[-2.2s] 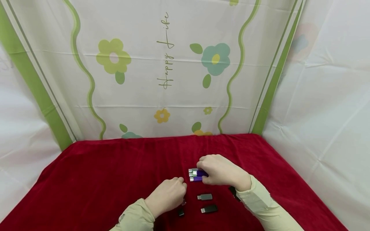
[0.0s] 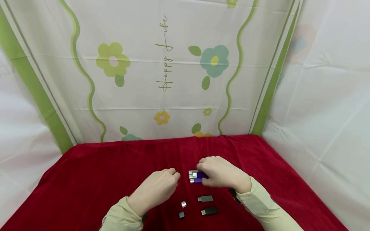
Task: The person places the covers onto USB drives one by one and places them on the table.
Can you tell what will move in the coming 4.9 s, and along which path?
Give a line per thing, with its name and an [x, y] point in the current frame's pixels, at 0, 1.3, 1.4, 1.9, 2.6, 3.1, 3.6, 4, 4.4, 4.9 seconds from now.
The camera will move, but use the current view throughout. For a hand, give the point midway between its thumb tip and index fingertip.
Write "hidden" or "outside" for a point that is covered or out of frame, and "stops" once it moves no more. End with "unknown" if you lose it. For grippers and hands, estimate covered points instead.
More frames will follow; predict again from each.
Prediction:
purple USB drive: [201, 175] [201, 175] [200, 176] [200, 175] [198, 175] [195, 174] stops
left hand: [174, 186] [180, 183] [180, 182] [180, 179] stops
right hand: [206, 179] [206, 179] [206, 179] [205, 179] [203, 179] [199, 179] [197, 180] stops

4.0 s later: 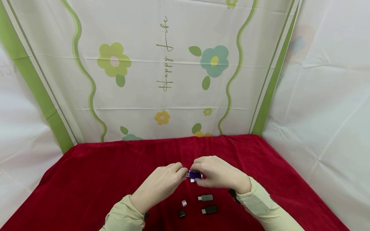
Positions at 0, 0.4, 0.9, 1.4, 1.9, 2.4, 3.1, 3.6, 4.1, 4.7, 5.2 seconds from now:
purple USB drive: [194, 175] [193, 174] [193, 173] [193, 171] [193, 170] [193, 170] [193, 169] [192, 168] [192, 169] [197, 177] [198, 183]
clear USB cap: [186, 175] [186, 174] [187, 174] [186, 172] [186, 171] [186, 171] [186, 170] [185, 169] [185, 169] [191, 177] [193, 183]
left hand: [184, 178] [183, 178] [183, 179] [184, 175] [183, 176] [182, 176] [182, 175] [181, 175] [181, 177] [177, 185] [177, 186]

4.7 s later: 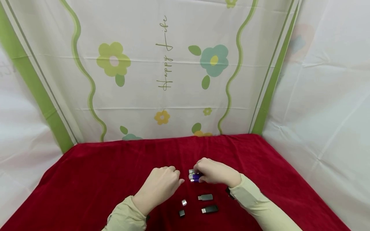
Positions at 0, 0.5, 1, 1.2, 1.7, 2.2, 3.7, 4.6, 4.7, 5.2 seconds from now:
clear USB cap: [191, 176] [192, 183] stops
gray USB drive: [206, 197] [206, 197] [206, 197] [206, 197] [205, 197] [203, 190] [202, 171] [201, 167] stops
clear USB cap: [184, 202] [184, 202] [184, 202] [184, 202] [184, 202] [184, 202] hidden [190, 170] stops
left hand: [176, 185] [176, 186] [176, 186] [177, 188] [177, 192] [176, 196] [183, 202] [189, 170] stops
right hand: [200, 181] [202, 186] [203, 194] [205, 201] [207, 201] [207, 191] [205, 174] [203, 170] stops

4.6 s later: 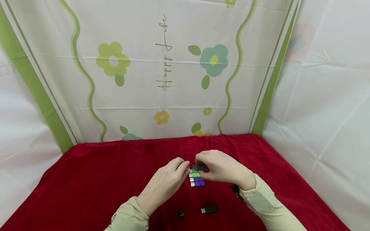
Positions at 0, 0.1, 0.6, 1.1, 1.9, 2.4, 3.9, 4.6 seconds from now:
gray USB drive: [200, 167] [200, 167] [199, 167] [197, 167] [195, 165] [194, 165] [197, 183] [197, 187]
clear USB cap: [189, 170] [189, 170] [190, 169] [189, 169] [186, 166] [187, 166] [192, 184] [193, 187]
left hand: [189, 170] [189, 170] [189, 170] [189, 170] [187, 169] [188, 170] [175, 180] [175, 184]
right hand: [203, 171] [202, 171] [200, 171] [198, 172] [197, 170] [195, 170] [201, 186] [203, 186]

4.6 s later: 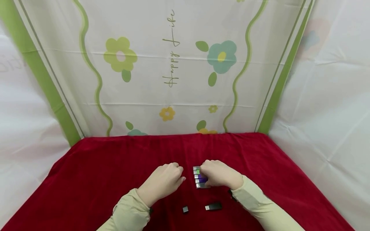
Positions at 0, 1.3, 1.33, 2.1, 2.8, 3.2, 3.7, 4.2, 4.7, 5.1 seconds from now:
black USB drive: [214, 206] [213, 206] [213, 206] [208, 184] [202, 165] [203, 164] [204, 163] [206, 157] stops
black USB cap: [186, 209] [186, 209] [186, 209] hidden hidden hidden hidden [180, 160] [182, 157] [183, 160]
left hand: [180, 181] [181, 193] [182, 193] [185, 208] [185, 215] [185, 212] [184, 194] [182, 166] [184, 161] [185, 164]
right hand: [208, 184] [218, 212] [217, 213] [210, 188] [202, 169] [203, 169] [204, 167] [206, 161] stops

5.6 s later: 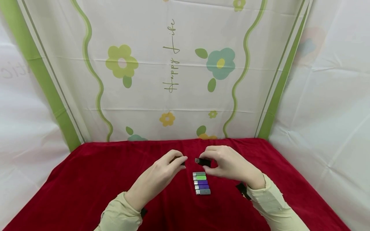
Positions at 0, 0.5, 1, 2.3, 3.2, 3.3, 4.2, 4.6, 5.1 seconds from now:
black USB drive: [204, 162] [201, 163] [198, 166] [196, 168] [193, 166] [193, 166] [195, 170] [199, 173] [204, 189]
black USB cap: [183, 163] [184, 164] [187, 166] [187, 168] [185, 166] [185, 166] [186, 171] [191, 174] [198, 190]
left hand: [185, 167] [186, 168] [188, 170] [186, 173] [184, 172] [184, 172] [184, 177] [181, 174] [181, 176]
right hand: [204, 166] [200, 167] [198, 170] [196, 171] [194, 170] [194, 170] [195, 175] [200, 177] [207, 193]

